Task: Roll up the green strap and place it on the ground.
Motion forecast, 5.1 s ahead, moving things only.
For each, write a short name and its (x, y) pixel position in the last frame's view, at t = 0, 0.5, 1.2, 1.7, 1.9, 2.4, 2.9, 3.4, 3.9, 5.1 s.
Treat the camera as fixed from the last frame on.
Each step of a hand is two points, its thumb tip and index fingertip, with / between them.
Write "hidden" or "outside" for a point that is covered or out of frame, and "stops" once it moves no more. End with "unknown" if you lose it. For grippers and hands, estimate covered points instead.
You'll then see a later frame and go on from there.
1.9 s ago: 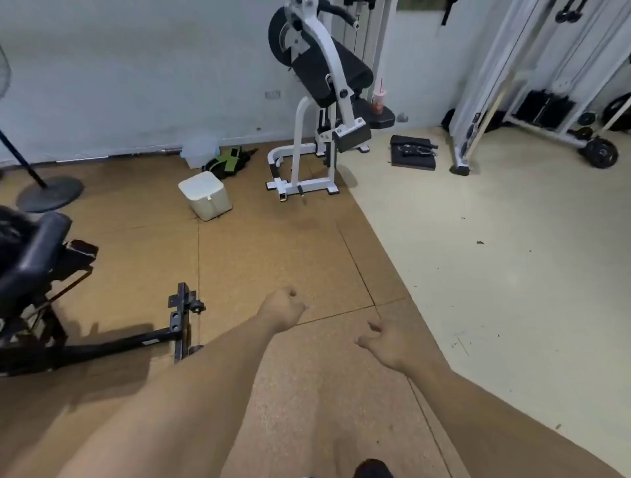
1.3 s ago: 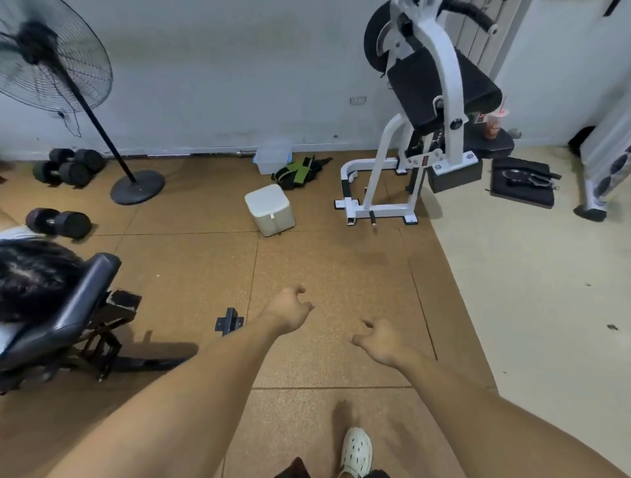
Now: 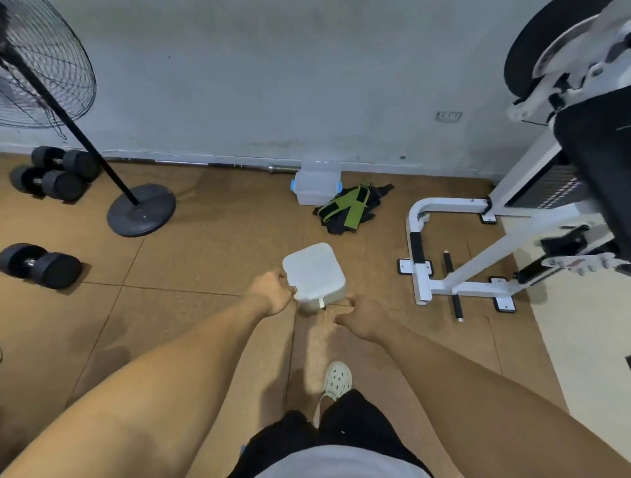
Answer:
green wrist strap with black velcro: (356, 208) (356, 208) (356, 208) (356, 208) (356, 208) (356, 208) (356, 208) (349, 201) (349, 206) (351, 171)
left hand: (293, 288)/(281, 275) (284, 186)/(274, 182) (260, 131)/(261, 132) (290, 107)/(284, 109) (307, 110)/(304, 113) (328, 171)/(326, 170) (337, 177)/(338, 175) (333, 188)/(335, 182) (334, 191)/(337, 185) (335, 148)/(341, 155)
right hand: (336, 320)/(341, 301) (312, 211)/(325, 199) (298, 141)/(309, 137) (324, 119)/(328, 118) (336, 128)/(336, 130) (347, 186)/(350, 185) (350, 202)/(362, 205) (345, 192)/(357, 195) (346, 200)/(357, 202) (343, 163)/(343, 153)

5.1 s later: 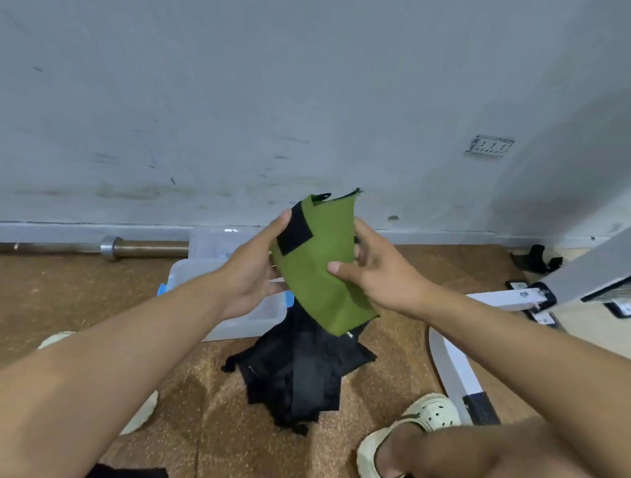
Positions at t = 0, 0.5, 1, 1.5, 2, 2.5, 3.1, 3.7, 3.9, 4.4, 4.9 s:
green wrist strap with black velcro: (320, 261) (264, 289) (304, 274) (245, 271) (240, 287) (242, 265) (274, 276) (270, 254) (265, 258) (255, 257) (259, 272)
green wrist strap with black velcro: hidden (294, 320) (232, 381) (232, 381) (227, 377) (315, 254) (344, 281) (311, 269) (308, 269) (303, 261) (322, 279)
left hand: (294, 216)/(312, 235) (280, 233)/(276, 230) (294, 254)/(293, 253) (239, 234)/(235, 238) (229, 242)/(224, 246) (232, 218)/(227, 223) (277, 236)/(269, 245) (294, 261)/(280, 240) (288, 251)/(275, 233) (275, 231)/(263, 219) (274, 240)/(266, 234)
right hand: (330, 268)/(324, 231) (310, 259)/(303, 260) (308, 270)/(308, 249) (292, 334)/(292, 314) (284, 363)/(277, 359) (338, 204)/(337, 193) (359, 228)/(341, 208) (329, 228)/(323, 228) (329, 241)/(328, 235) (313, 277)/(305, 272) (319, 255)/(314, 237)

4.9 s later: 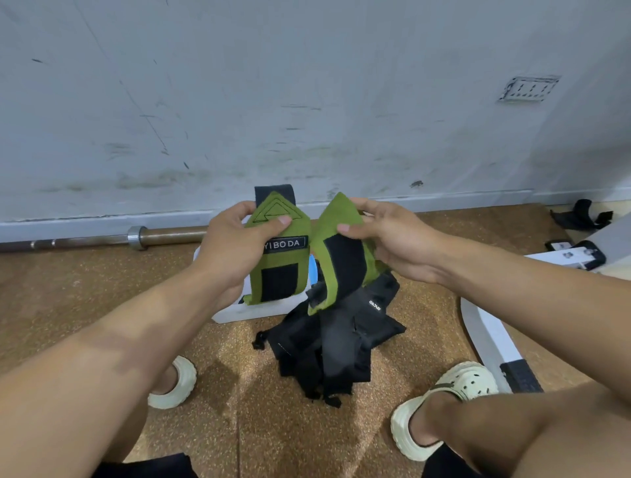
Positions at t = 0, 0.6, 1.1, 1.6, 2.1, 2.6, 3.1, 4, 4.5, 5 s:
green wrist strap with black velcro: (279, 251) (300, 279) (266, 258) (271, 263) (226, 256) (293, 259) (298, 263) (319, 278) (320, 276) (323, 268)
green wrist strap with black velcro: (343, 254) (356, 300) (360, 274) (372, 264) (388, 296) (381, 268) (358, 279) (370, 253) (356, 294) (358, 274)
left hand: (289, 216)/(280, 211) (320, 262)/(315, 253) (280, 238)/(274, 234) (278, 226)/(278, 205) (224, 213)/(215, 197) (298, 233)/(291, 206) (305, 240)/(298, 210) (329, 262)/(326, 206) (331, 259)/(314, 193) (309, 233)/(289, 187)
right hand: (338, 229)/(331, 210) (350, 291)/(336, 267) (398, 272)/(406, 267) (387, 250)/(381, 242) (422, 280)/(394, 262) (361, 264)/(352, 214) (355, 275)/(334, 217) (361, 221)/(368, 197) (350, 205)/(331, 222) (341, 230)/(341, 227)

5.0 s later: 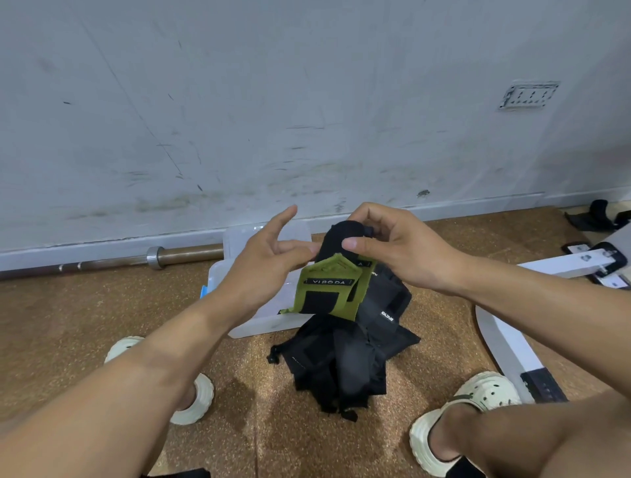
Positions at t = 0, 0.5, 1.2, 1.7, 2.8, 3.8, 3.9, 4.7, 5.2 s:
green wrist strap with black velcro: (330, 281) (316, 281) (359, 324) (364, 357) (319, 328) (306, 328) (305, 328) (282, 299) (256, 329)
green wrist strap with black velcro: (363, 286) (302, 232) (321, 264) (305, 264) (287, 245) (290, 236) (288, 240) (288, 222) (266, 265)
left hand: (315, 248)/(296, 205) (279, 223)/(242, 195) (323, 254)/(280, 220) (288, 220)/(250, 193) (272, 233)/(216, 190) (272, 229)/(221, 191) (274, 230)/(230, 189) (279, 223)/(246, 192) (249, 234)/(223, 223)
right hand: (346, 244)/(346, 241) (357, 213)/(354, 209) (344, 215)/(339, 220) (328, 248)/(333, 256) (324, 244)/(328, 243) (319, 250)/(322, 250) (321, 248)/(324, 247) (335, 207)/(335, 205) (310, 251)/(303, 245)

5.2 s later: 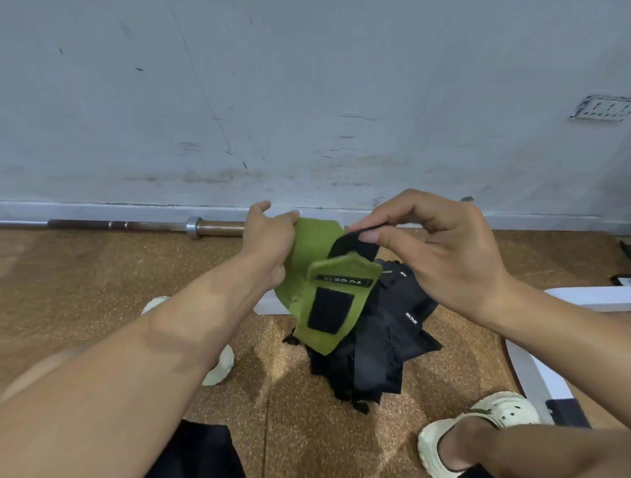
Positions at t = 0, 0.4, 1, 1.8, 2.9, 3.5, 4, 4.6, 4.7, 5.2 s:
green wrist strap with black velcro: (335, 296) (358, 310) (357, 314) (354, 307) (345, 399) stops
green wrist strap with black velcro: (308, 246) (330, 218) (337, 208) (349, 211) (319, 238) (374, 275) (373, 262) (365, 276) (370, 272) (369, 250)
left hand: (297, 214)/(272, 201) (328, 217)/(282, 159) (341, 229)/(293, 159) (351, 246)/(297, 161) (307, 193)/(247, 182) (370, 271)/(340, 206) (358, 231)/(347, 213) (365, 239)/(366, 215) (368, 231)/(362, 208) (366, 222)/(371, 213)
right hand: (367, 236)/(363, 229) (369, 231)/(366, 227) (358, 243)/(368, 231) (365, 241)/(377, 205) (351, 260)/(356, 258) (408, 200)/(408, 204) (388, 238)/(384, 213) (393, 237)/(380, 230) (398, 226)/(393, 227) (389, 215)/(399, 201)

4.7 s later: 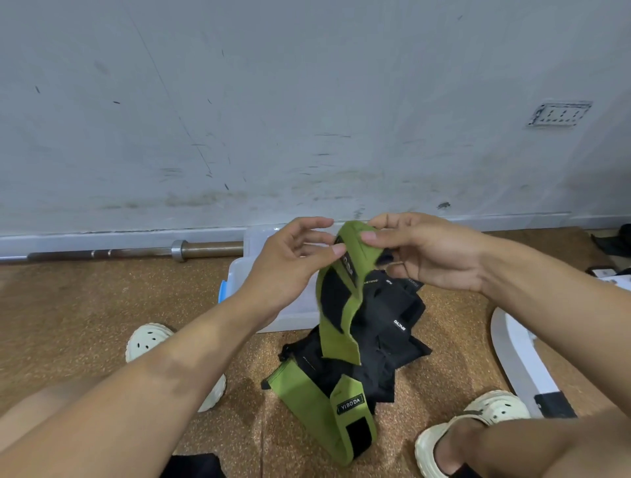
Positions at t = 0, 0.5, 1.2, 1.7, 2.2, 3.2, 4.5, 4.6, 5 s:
green wrist strap with black velcro: (345, 286) (342, 264) (355, 282) (340, 277) (340, 282) (328, 266) (334, 264) (335, 262) (328, 256)
left hand: (341, 246)/(334, 225) (337, 238)/(343, 229) (344, 246)/(361, 250) (334, 242)/(336, 226) (329, 247)/(331, 214) (328, 250)/(321, 223) (326, 221)/(335, 227) (323, 218)/(344, 231) (329, 255)/(322, 212)
right hand: (366, 241)/(361, 241) (357, 231)/(368, 216) (353, 259)/(353, 231) (355, 242)/(342, 224) (354, 265)/(343, 233) (344, 245)/(337, 219) (349, 251)/(349, 224) (353, 249)/(353, 222) (360, 241)/(346, 210)

